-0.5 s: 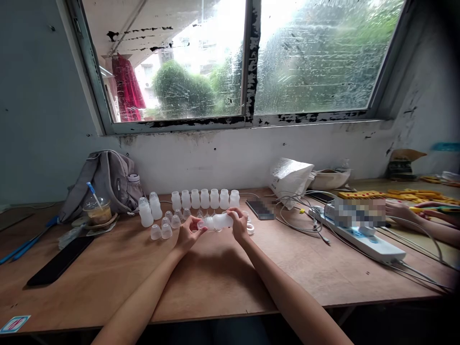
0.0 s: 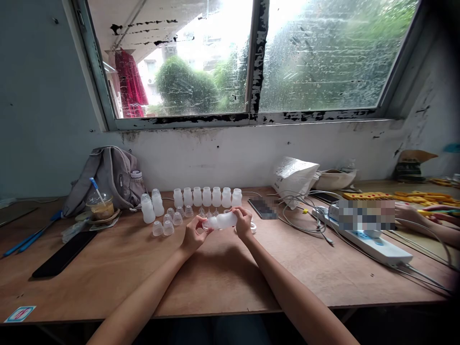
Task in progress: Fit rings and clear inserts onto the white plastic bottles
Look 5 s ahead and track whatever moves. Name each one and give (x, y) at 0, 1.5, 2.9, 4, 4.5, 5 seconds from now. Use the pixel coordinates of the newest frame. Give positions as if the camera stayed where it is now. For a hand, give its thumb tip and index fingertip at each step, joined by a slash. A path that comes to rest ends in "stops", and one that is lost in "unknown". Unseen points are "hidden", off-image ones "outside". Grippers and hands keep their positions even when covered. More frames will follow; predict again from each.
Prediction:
white plastic bottle: (226, 220) (169, 198) stops
clear dome cap: (211, 223) (167, 185) (165, 189) stops
white plastic ring: hidden hidden hidden (229, 229) (218, 212) (210, 229)
clear nipple insert: hidden hidden hidden hidden (205, 216) (205, 227)
left hand: (212, 229)/(207, 223) (170, 187)/(168, 182) (207, 218)/(207, 214) (211, 226)/(215, 225) (204, 218)/(206, 214) (204, 221)/(207, 221)
right hand: (234, 210)/(231, 213) (225, 210)/(221, 209) (225, 221)/(223, 218) (230, 235)/(234, 230) (219, 220)/(220, 211) (209, 233)/(208, 226)

